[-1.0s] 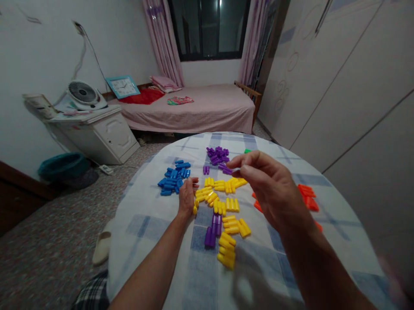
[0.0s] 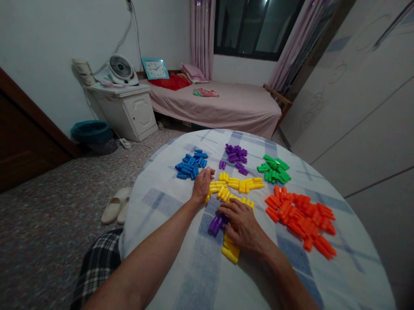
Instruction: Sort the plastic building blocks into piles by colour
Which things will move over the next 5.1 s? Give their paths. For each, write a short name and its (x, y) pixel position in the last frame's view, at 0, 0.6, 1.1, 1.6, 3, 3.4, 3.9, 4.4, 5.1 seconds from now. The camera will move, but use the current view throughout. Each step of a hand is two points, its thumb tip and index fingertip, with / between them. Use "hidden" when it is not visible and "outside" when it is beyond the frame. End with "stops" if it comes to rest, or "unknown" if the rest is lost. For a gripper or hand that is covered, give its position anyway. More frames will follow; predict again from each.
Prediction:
purple building block: (214, 226) (247, 201) (245, 199) (253, 200) (250, 193) (236, 200) (239, 168) hidden hidden
purple building block: (223, 219) (238, 192) (231, 186) (227, 181) (227, 179) (237, 191) hidden hidden hidden
left hand: (208, 168)/(215, 172) (226, 177)/(230, 179) (236, 188)/(236, 186) (230, 180)/(229, 176) (228, 180)/(229, 177) (237, 190)/(243, 184) (215, 172)/(221, 174) (223, 178)/(227, 174) (220, 176)/(227, 178)
right hand: (229, 225)/(217, 210) (241, 201)/(241, 199) (243, 198)/(241, 194) (248, 198)/(245, 194) (257, 194)/(251, 192) (243, 199)/(238, 197) (244, 170)/(242, 166) (251, 179)/(250, 176) (241, 187)/(237, 183)

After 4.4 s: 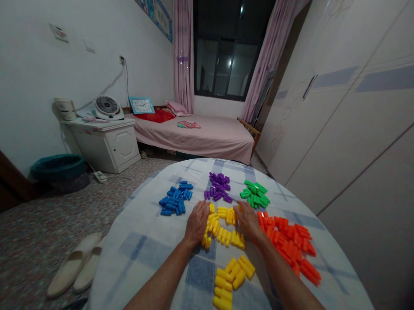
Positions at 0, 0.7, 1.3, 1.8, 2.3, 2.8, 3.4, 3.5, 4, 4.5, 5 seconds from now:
small purple building block: (207, 195) (207, 195) (207, 195) (207, 195) (207, 195) hidden hidden hidden (207, 182) (213, 173) hidden
bunch of yellow building blocks: (221, 226) (216, 230) (220, 234) stops
left hand: (209, 210)/(212, 204) (206, 208)/(213, 209) (205, 208)/(212, 211) (208, 212)/(208, 208) (216, 202)/(206, 188) (218, 195)/(213, 188) (213, 195)/(214, 189) (213, 194)/(214, 188) (212, 185)/(208, 183) (216, 174)/(212, 171) (229, 200)/(231, 191)
right hand: (235, 207)/(235, 203) (227, 217)/(223, 213) (240, 226)/(234, 223) (241, 227)/(234, 225) stops

